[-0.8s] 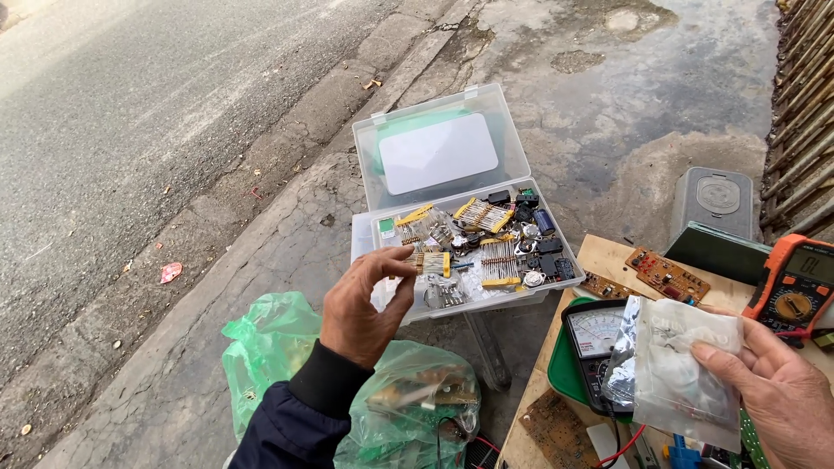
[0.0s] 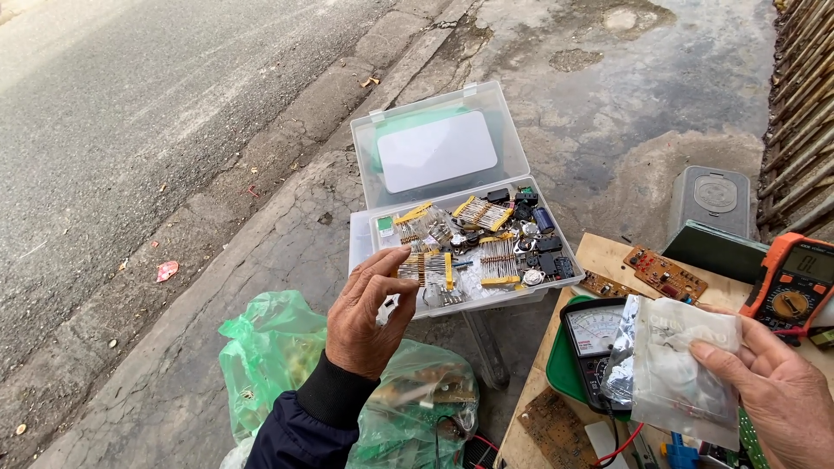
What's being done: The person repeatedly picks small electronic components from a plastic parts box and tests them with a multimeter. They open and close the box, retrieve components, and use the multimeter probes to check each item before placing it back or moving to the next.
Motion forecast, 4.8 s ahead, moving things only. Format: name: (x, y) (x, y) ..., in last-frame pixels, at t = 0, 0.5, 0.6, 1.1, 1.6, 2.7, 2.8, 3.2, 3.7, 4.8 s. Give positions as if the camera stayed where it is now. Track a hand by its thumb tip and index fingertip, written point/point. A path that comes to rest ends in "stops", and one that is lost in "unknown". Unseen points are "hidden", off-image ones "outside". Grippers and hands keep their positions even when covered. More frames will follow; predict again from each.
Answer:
yellow-taped resistor strip: (425, 268) (393, 252) (366, 252) (346, 285) (346, 269) (600, 341) (627, 348) (696, 376) (738, 383) (727, 364)
bunch of clear and silver component bags: (675, 366) (692, 339) (669, 298) (451, 241) (461, 240) (453, 251) stops
left hand: (409, 283)/(410, 287) (382, 275)/(371, 271) (360, 276)/(346, 270) (337, 301)/(332, 278) (335, 283)/(331, 264) (587, 349)/(580, 340) (610, 353)/(602, 343) (653, 332)/(680, 350) (713, 382)/(713, 364) (699, 381)/(675, 360)
right hand: (694, 343)/(704, 310) (713, 317)/(716, 287) (696, 281)/(696, 246) (478, 207)/(493, 212) (382, 281)/(378, 244) (626, 357)/(602, 345) (649, 362)/(627, 349) (742, 405)/(741, 373) (802, 373)/(761, 353) (787, 376)/(775, 341)

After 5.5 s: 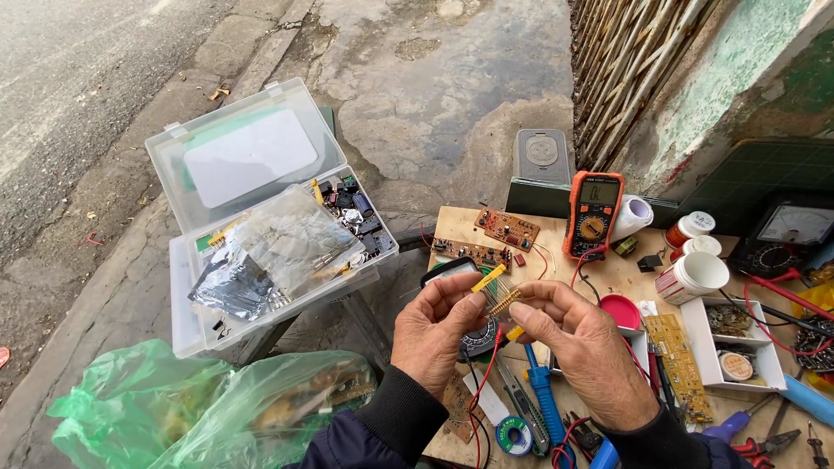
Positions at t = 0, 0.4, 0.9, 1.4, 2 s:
left hand: (481, 297)/(480, 279) (482, 298)/(482, 284) (485, 301)/(482, 284) (502, 312)/(497, 316) (497, 311)/(501, 310)
right hand: (514, 312)/(507, 298) (521, 308)/(510, 305) (522, 308)/(513, 309) (521, 310)/(512, 317) (514, 314)/(509, 317)

